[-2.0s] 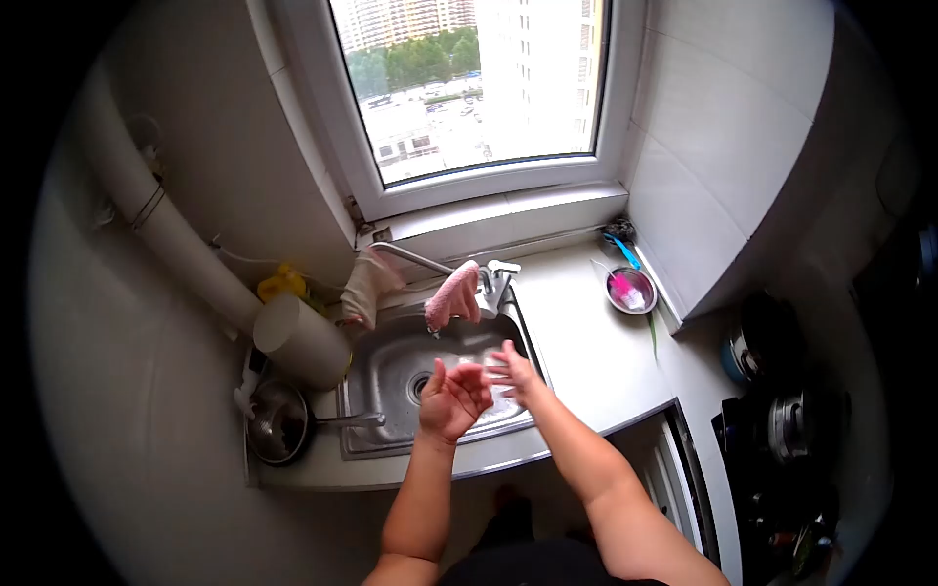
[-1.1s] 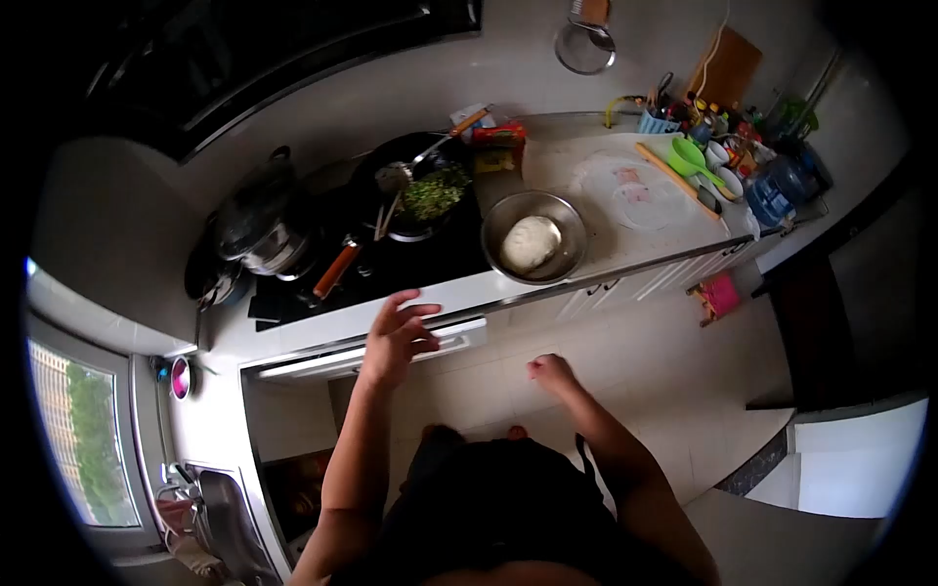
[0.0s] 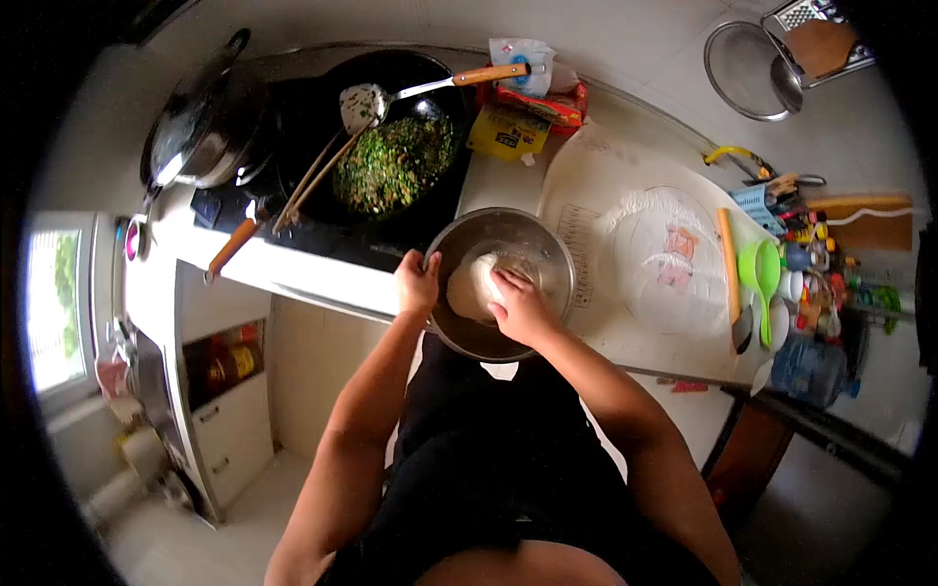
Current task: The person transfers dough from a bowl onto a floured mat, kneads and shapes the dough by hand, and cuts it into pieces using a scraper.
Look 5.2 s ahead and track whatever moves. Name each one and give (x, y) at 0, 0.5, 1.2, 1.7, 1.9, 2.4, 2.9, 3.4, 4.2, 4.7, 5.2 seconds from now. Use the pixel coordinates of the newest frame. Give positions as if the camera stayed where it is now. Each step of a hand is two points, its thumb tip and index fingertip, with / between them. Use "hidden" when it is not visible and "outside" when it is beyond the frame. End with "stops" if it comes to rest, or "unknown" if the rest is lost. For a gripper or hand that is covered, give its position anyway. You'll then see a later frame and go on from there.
stainless steel mixing bowl: (500, 284) (510, 293) (480, 308) (472, 316) (469, 317) (465, 320) (470, 318) (467, 318) (466, 319) (469, 319) (478, 319)
lump of white dough: (487, 289) (492, 291) (502, 305) (514, 302) (515, 308) (511, 298) (518, 320) (518, 311) (519, 310) (510, 310) (486, 283)
left hand: (439, 253)/(425, 267) (438, 268)/(427, 272) (443, 272)/(436, 270) (443, 274)/(437, 272) (441, 273)/(436, 270) (440, 276)/(437, 272) (441, 277)/(437, 274) (441, 279)/(438, 275) (443, 278)/(438, 275) (445, 281)/(440, 277) (439, 291)/(438, 287)
right hand: (494, 299)/(496, 271) (477, 246)/(489, 254) (462, 273)/(470, 272) (494, 282)/(496, 280) (481, 280)/(484, 277) (485, 260)/(484, 260) (498, 295)/(501, 296) (505, 277)/(520, 276) (514, 268)/(530, 275) (536, 283)/(533, 278) (516, 259)/(521, 236)

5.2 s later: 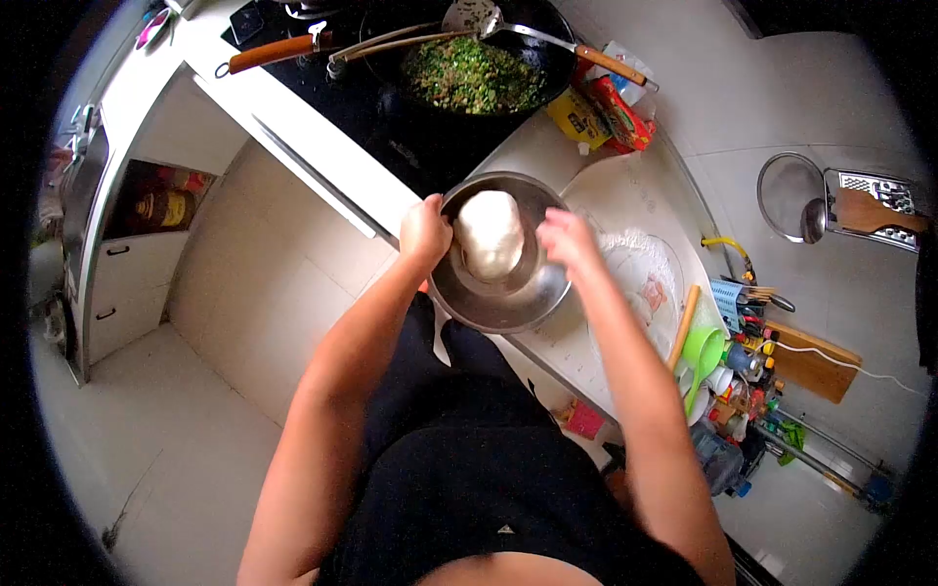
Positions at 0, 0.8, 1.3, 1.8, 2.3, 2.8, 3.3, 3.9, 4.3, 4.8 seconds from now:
lump of white dough: (490, 233) (630, 293) (636, 306) stops
left hand: (441, 217)/(440, 212) (443, 225)/(438, 223) (438, 226)/(432, 226) (443, 225)/(439, 223) (444, 225)/(439, 224) (448, 210)/(438, 232) (442, 201)/(435, 225) (443, 200)/(434, 222) (446, 201)/(437, 220) (448, 214)/(435, 231)
right hand: (535, 224)/(544, 208) (637, 311)/(664, 286) (564, 252)/(561, 244) (501, 271)/(496, 273) (508, 234)/(504, 236) (469, 224)/(467, 222) (446, 270)/(442, 266) (532, 270)/(529, 270) (489, 270)/(486, 268) (598, 251)/(595, 244)

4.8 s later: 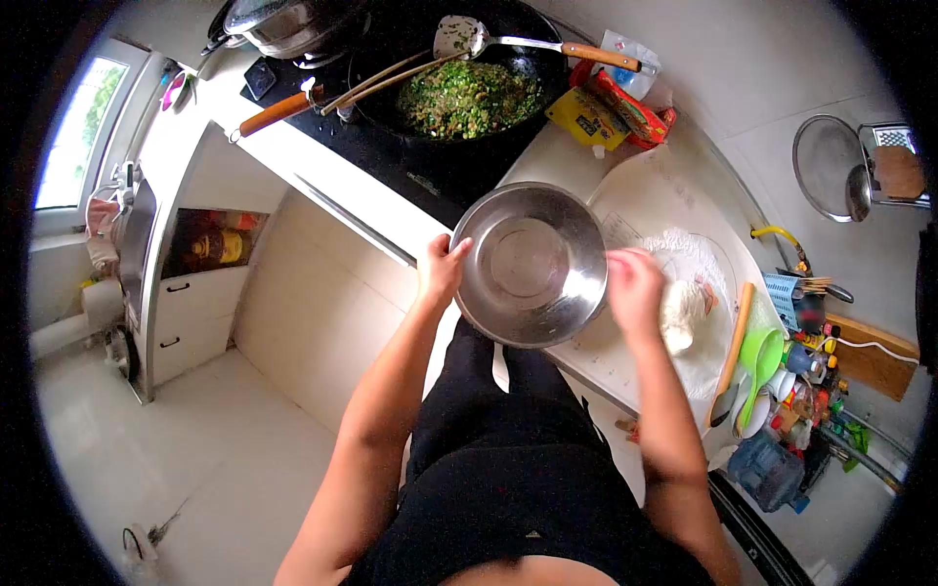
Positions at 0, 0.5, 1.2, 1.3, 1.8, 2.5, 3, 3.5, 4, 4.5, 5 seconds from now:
stainless steel mixing bowl: (529, 265) (436, 212) stops
lump of white dough: (680, 314) (682, 313) (674, 316) (680, 317) (679, 347) (697, 257) (700, 289) (688, 284) (695, 317) (689, 302) (680, 332)
left hand: (467, 239)/(458, 256) (371, 232)/(374, 235) (490, 338)/(485, 344) (537, 350)/(529, 355) (668, 339)/(673, 315) (668, 272)/(683, 251) (685, 289)/(691, 274) (697, 247)/(703, 228) (683, 314)/(682, 304) (707, 272)/(698, 262) (683, 323)/(681, 314)
right hand: (616, 262)/(612, 255) (670, 317)/(667, 306) (687, 299)/(694, 302) (683, 301)/(696, 304) (672, 367)/(697, 347) (702, 280)/(711, 263) (693, 305)/(707, 289) (695, 264)/(710, 248) (696, 317)/(708, 307) (701, 273)/(702, 272) (681, 329)/(684, 322)

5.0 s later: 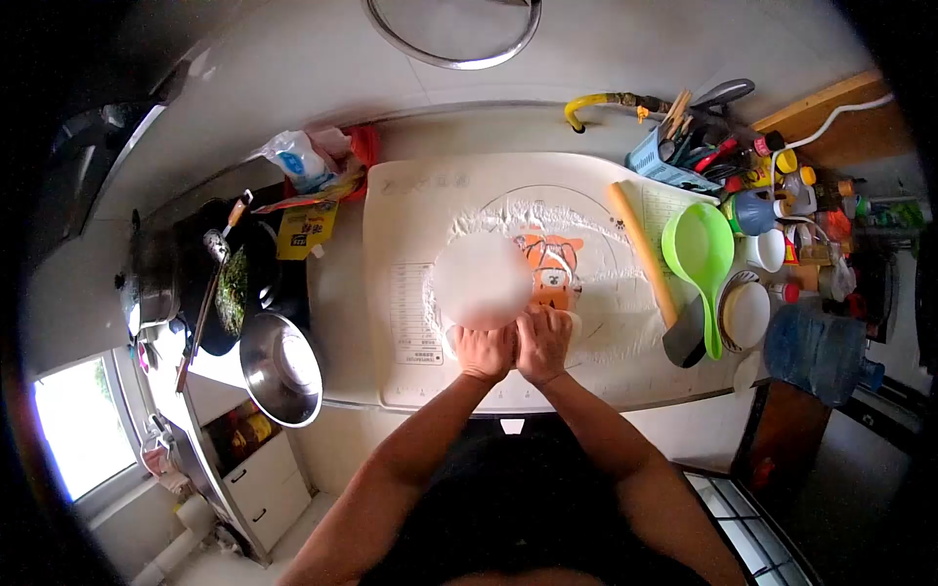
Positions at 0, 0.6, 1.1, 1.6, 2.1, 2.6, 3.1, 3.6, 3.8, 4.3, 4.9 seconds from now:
lump of white dough: (513, 331) (511, 296) (515, 294) (504, 303) (497, 262) (509, 314) (515, 268) (522, 293) (538, 328) (568, 320) (580, 319)
left hand: (513, 319)/(506, 310) (523, 258)/(506, 254) (529, 245)/(523, 235) (495, 277)/(487, 261) (476, 204)/(469, 205) (535, 298)/(530, 288) (514, 208)/(512, 217) (438, 287)/(417, 279) (465, 323)/(450, 311) (586, 339)/(581, 316) (579, 313)/(580, 278)
right hand: (520, 323)/(521, 312) (524, 251)/(529, 248) (543, 245)/(548, 234) (502, 289)/(508, 276) (501, 210)/(507, 207) (545, 296)/(547, 279) (551, 215)/(558, 217) (600, 311)/(614, 299) (612, 329)/(624, 322) (613, 330)/(625, 327) (607, 322)/(617, 314)

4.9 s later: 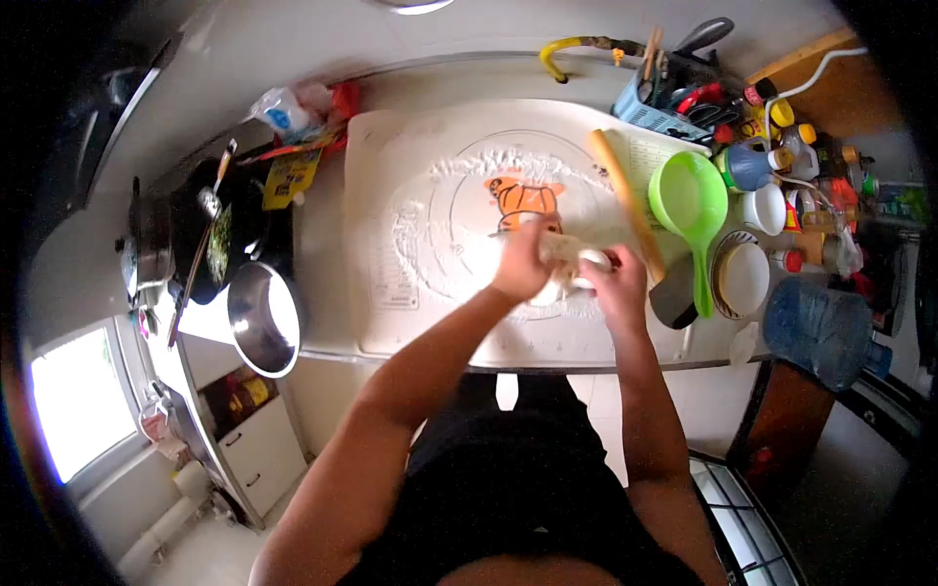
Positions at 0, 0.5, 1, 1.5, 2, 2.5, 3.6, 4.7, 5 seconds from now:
lump of white dough: (558, 267) (509, 261) (521, 260) (521, 260) (516, 271) (515, 270) (516, 261) (511, 255) (508, 261)
left hand: (553, 256)/(554, 219) (407, 300)/(406, 294) (359, 326)/(351, 322) (356, 314)/(342, 311) (512, 239)/(501, 241) (506, 215)/(497, 212) (517, 209)/(513, 200) (510, 192)/(502, 192) (494, 222)/(489, 222)
right hand: (582, 265)/(595, 259) (495, 257)/(508, 225) (492, 372)/(496, 358) (504, 345)/(504, 338) (528, 234)/(540, 223) (520, 218)/(533, 198) (529, 212)/(532, 205) (522, 191)/(523, 185) (538, 229)/(541, 223)

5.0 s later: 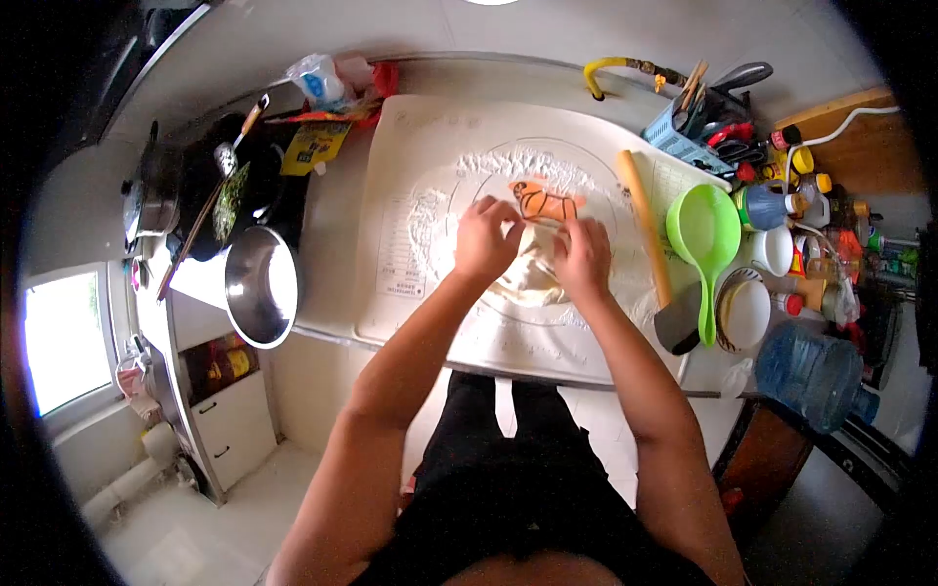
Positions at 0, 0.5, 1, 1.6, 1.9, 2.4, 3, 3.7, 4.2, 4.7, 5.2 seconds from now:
lump of white dough: (523, 264) (514, 263) (514, 263) (537, 266) (607, 296) (524, 262) (513, 285) (504, 285) (491, 252) (510, 289) (512, 238)
left hand: (518, 222)/(513, 221) (473, 364)/(480, 357) (476, 360)/(481, 350) (528, 262)/(527, 253) (600, 286)/(601, 273) (504, 238)/(507, 225) (509, 279)/(500, 260) (494, 257)/(488, 252) (477, 212)/(471, 206) (524, 266)/(514, 259) (518, 175)/(512, 183)
right hand: (559, 236)/(564, 230) (513, 367)/(514, 358) (522, 356)/(524, 352) (549, 294)/(559, 299) (616, 324)/(622, 330) (500, 304)/(507, 308) (523, 280)/(526, 264) (504, 254)/(510, 245) (491, 202)/(492, 194) (535, 258)/(536, 252) (526, 174)/(533, 177)

